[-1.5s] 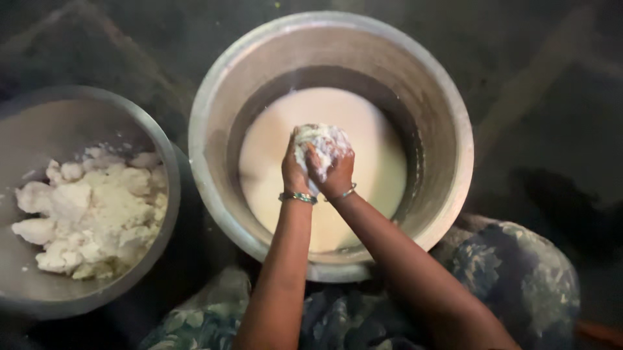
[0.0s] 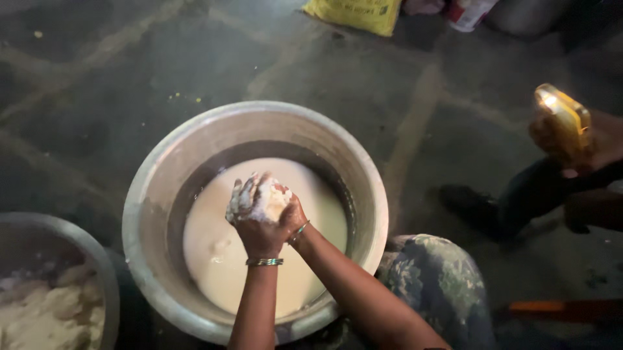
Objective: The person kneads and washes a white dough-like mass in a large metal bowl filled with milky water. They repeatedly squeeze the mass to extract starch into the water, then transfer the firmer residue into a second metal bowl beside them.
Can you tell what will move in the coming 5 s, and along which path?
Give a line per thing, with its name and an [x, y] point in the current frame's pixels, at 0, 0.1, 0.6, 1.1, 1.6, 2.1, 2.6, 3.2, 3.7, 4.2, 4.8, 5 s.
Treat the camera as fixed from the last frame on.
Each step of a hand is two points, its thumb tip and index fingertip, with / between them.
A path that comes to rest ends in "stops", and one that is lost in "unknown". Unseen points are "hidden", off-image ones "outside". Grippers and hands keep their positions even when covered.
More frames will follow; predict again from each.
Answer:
white dough lump: [269, 201] [266, 204] [258, 213] [257, 220] [263, 220] [263, 219] [243, 211] [245, 201] [251, 208] [259, 213] [265, 211] [266, 210]
left hand: [295, 199]/[266, 174] [300, 201]/[272, 179] [282, 201]/[275, 189] [277, 209]/[273, 197] [282, 210]/[278, 202] [280, 208]/[276, 203] [223, 197]/[230, 190] [202, 200]/[238, 175] [214, 203]/[254, 178] [244, 199]/[261, 191] [252, 200]/[262, 188] [252, 201]/[265, 190]
right hand: [277, 176]/[254, 180] [273, 182]/[252, 186] [263, 194]/[251, 198] [263, 197]/[252, 203] [265, 202]/[258, 207] [263, 206]/[258, 208] [257, 190]/[248, 201] [235, 212]/[235, 198] [240, 226]/[237, 212] [243, 232]/[238, 217] [250, 227]/[244, 211] [250, 226]/[246, 209]

